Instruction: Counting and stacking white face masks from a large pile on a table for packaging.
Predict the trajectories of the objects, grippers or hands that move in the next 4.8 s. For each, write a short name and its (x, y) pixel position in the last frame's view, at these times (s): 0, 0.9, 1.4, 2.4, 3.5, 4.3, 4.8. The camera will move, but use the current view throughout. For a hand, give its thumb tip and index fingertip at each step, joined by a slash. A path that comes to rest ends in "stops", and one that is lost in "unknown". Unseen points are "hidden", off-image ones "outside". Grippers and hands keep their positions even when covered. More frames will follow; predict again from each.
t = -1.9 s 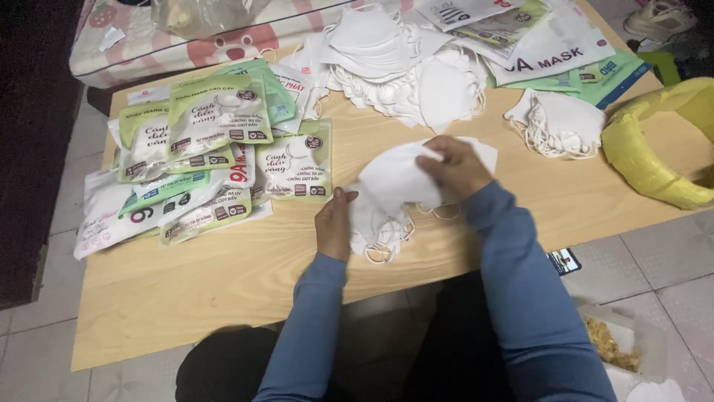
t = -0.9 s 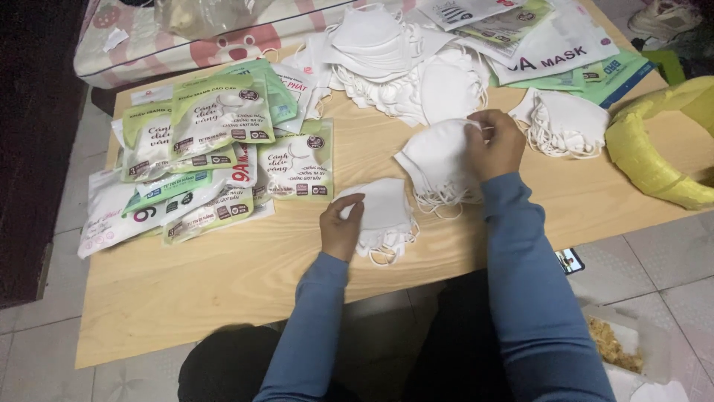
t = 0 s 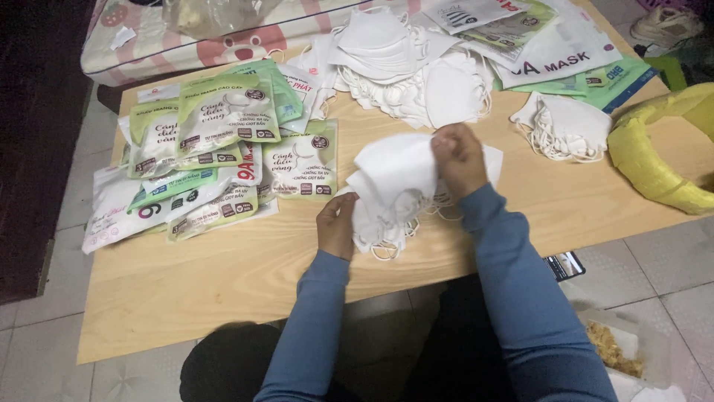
stack of white face masks: (380, 223) (386, 211) (386, 214) (388, 211) stops
white face mask: (398, 168) (386, 197) hidden hidden hidden hidden hidden
white face mask: hidden (435, 162) (414, 156) hidden hidden hidden hidden
left hand: (349, 196)/(355, 196) (361, 202)/(361, 192) (356, 196)/(360, 191) (363, 203)/(364, 192) (363, 203)/(363, 193) (360, 199)/(346, 180) (361, 202)/(366, 192)
right hand: (440, 136)/(437, 133) (448, 166)/(460, 152) (426, 152)/(433, 146) (482, 121)/(488, 113) (473, 132)/(481, 124) (462, 162)/(485, 142) (470, 161)/(485, 147)

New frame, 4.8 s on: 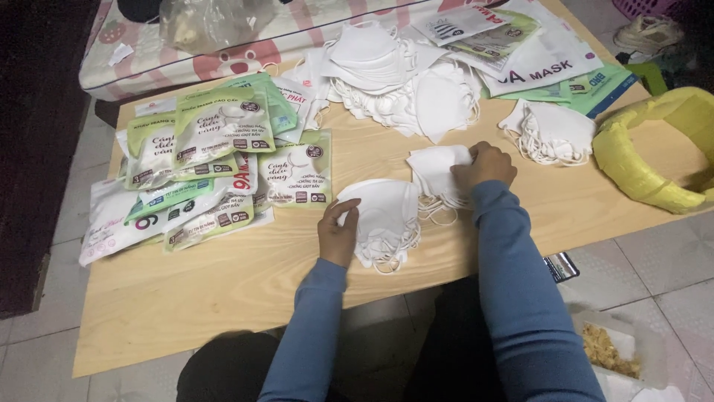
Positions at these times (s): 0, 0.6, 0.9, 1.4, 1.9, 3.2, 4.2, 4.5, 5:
stack of white face masks: (383, 218) (380, 219) (382, 227) (379, 221) (377, 215) (374, 205) (384, 218) stops
white face mask: (440, 170) (424, 160) (388, 191) hidden hidden hidden hidden hidden hidden
white face mask: hidden hidden (452, 163) (417, 154) (371, 198) hidden hidden hidden hidden
white face mask: hidden hidden hidden hidden hidden (431, 151) (377, 206) hidden hidden
white face mask: hidden hidden hidden hidden hidden hidden (443, 171) (443, 170) (445, 141)
left hand: (354, 209)/(358, 199) (352, 205)/(359, 199) (351, 202)/(356, 199) (345, 204)/(351, 202) (352, 204)/(351, 195) (337, 201)/(319, 185) (358, 212)/(334, 180) (368, 216)/(360, 191) (363, 218)/(375, 212)
right hand: (459, 167)/(473, 154) (439, 147)/(442, 146) (403, 180)/(404, 185) (423, 145)/(424, 145) (439, 155)/(441, 144) (463, 136)/(466, 126) (434, 154)/(437, 145) (465, 168)/(486, 158) (465, 137)/(474, 130)

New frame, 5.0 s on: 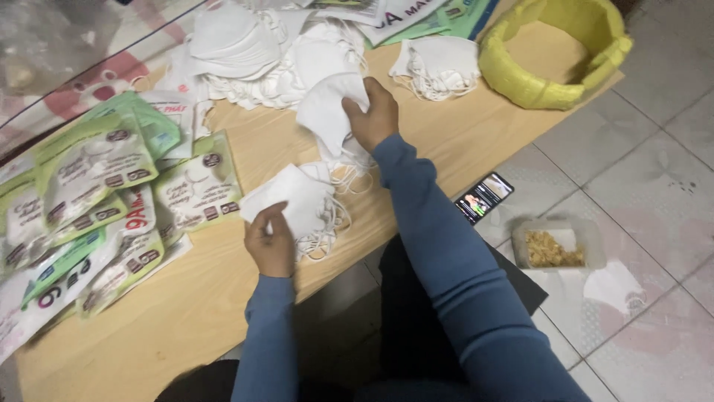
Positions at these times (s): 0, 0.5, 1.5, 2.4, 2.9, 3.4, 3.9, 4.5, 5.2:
stack of white face masks: (296, 208) (295, 211) (296, 216) (291, 209) (280, 208) (281, 208) (290, 211) stops
white face mask: (331, 109) (287, 200) hidden hidden hidden hidden hidden hidden hidden
white face mask: hidden (353, 135) (299, 158) hidden hidden hidden hidden hidden hidden
white face mask: hidden hidden hidden (345, 141) (344, 141) (346, 140) (329, 117) (282, 198) hidden
white face mask: hidden hidden hidden hidden hidden hidden hidden (329, 145) (340, 108)
left hand: (274, 215)/(283, 205) (275, 210)/(275, 204) (268, 208)/(233, 193) (270, 207)/(272, 206) (246, 209)/(242, 208) (242, 206)/(234, 201) (260, 210)/(256, 199) (254, 210)/(243, 197) (257, 211)/(259, 197)
right hand: (348, 99)/(357, 89) (294, 171)/(300, 162) (308, 150)/(314, 124) (363, 135)/(373, 115) (360, 135)/(375, 104) (363, 132)/(374, 104) (342, 113)/(350, 104) (324, 140)/(331, 126) (354, 100)/(365, 92)

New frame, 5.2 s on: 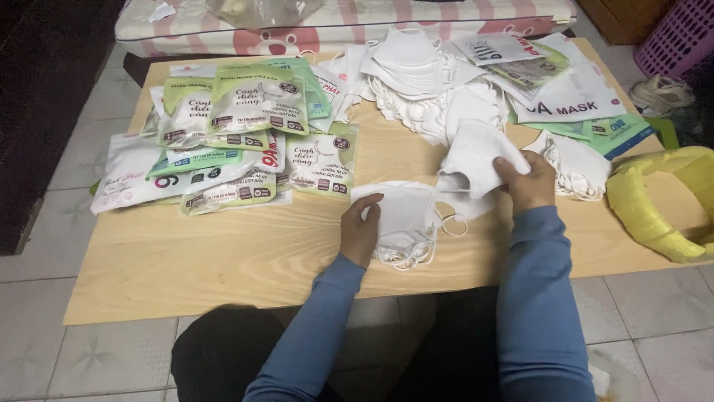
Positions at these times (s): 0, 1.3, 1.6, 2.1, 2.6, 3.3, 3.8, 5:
stack of white face masks: (400, 221) (401, 220) (403, 220) (400, 225) (394, 213) (384, 206) (362, 174) (369, 188)
small bunch of white face masks: hidden hidden (471, 115) (471, 115) (471, 115) (489, 115) (471, 192) (501, 155)
white face mask: hidden (465, 179) (460, 188) (435, 183) (387, 199) hidden hidden hidden
left hand: (375, 205)/(381, 194) (380, 204)/(361, 174) (381, 206)/(387, 195) (378, 190)/(387, 199) (363, 189)/(356, 175) (359, 176)/(361, 176) (347, 148)/(348, 148) (340, 168)/(340, 154)
right hand: (498, 159)/(508, 157) (419, 193)/(418, 188) (470, 193)/(488, 181) (449, 182)/(448, 170) (447, 156)/(460, 145) (497, 135)/(503, 124) (494, 190)/(505, 184) (390, 176)/(396, 163)

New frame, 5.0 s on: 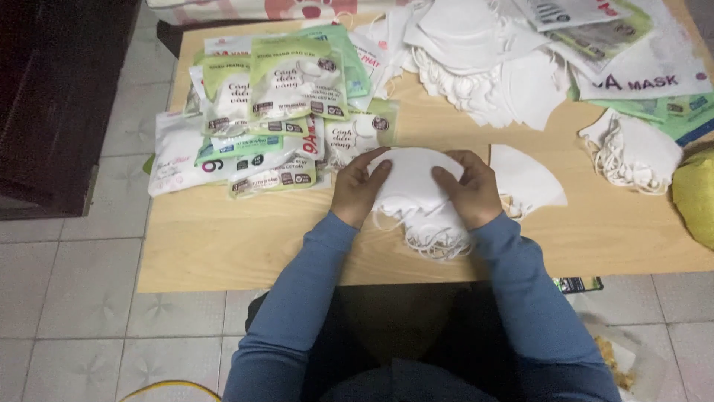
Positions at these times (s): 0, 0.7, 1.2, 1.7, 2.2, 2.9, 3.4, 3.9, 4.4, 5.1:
stack of white face masks: (413, 181) (383, 175) (404, 191) (412, 192) (406, 189) (413, 191) (409, 191) stops
loose stack of white face masks: (437, 232) (471, 151) (475, 120) stops
white face mask: hidden hidden (491, 165) (423, 178) hidden hidden hidden hidden hidden hidden
white face mask: hidden hidden hidden hidden (492, 168) (417, 181) hidden hidden hidden hidden
white face mask: hidden hidden hidden hidden hidden hidden (490, 167) (447, 169) hidden hidden
white face mask: hidden hidden hidden hidden hidden hidden hidden hidden (490, 164) (430, 173)
left hand: (384, 161)/(384, 146) (353, 164)/(355, 148) (385, 181)/(390, 169) (389, 167)/(394, 167) (386, 176)/(381, 155) (397, 173)/(395, 167) (388, 180)/(391, 167) (387, 170)/(389, 167) (386, 177)/(383, 160) (385, 166)/(387, 167)
right hand: (435, 169)/(441, 154) (471, 191)/(472, 168) (516, 162)/(526, 150) (467, 159)/(466, 153) (511, 165)/(539, 144) (447, 167)/(452, 158) (511, 158)/(536, 136) (487, 148)/(490, 143) (515, 156)/(539, 136) (469, 153)/(471, 149)

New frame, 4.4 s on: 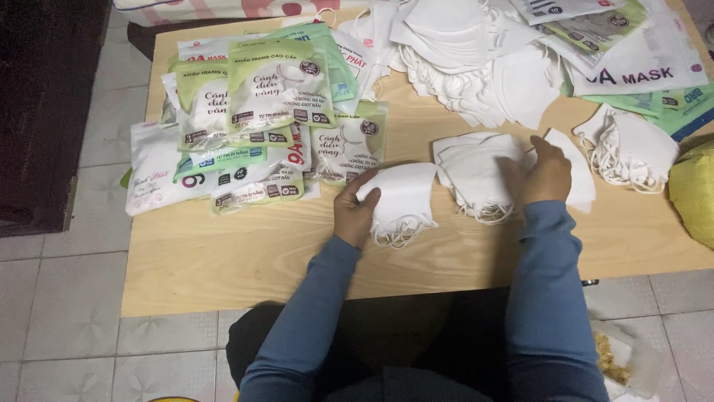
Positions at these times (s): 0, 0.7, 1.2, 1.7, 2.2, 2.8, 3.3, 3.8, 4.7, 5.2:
white face mask: (484, 168) (423, 181) hidden hidden hidden hidden hidden hidden hidden hidden
white face mask: hidden hidden (482, 168) (469, 169) (411, 192) hidden hidden hidden hidden hidden
white face mask: hidden hidden hidden hidden hidden (485, 169) (481, 170) (456, 176) (420, 168) (403, 174)
left hand: (378, 187)/(374, 169) (376, 177)/(378, 176) (382, 188)/(377, 166) (377, 184)/(382, 179) (381, 179)/(385, 178) (389, 192)/(391, 185) (374, 185)/(371, 171) (377, 177)/(383, 176) (362, 169)/(375, 166) (378, 183)/(362, 160)
right hand: (509, 159)/(534, 138) (463, 160)/(465, 155) (502, 160)/(525, 140) (502, 150)/(510, 144) (433, 176)/(441, 168) (515, 159)/(523, 148) (512, 154)/(514, 145) (467, 163)/(471, 162) (449, 164)/(454, 156) (444, 309)/(413, 291)

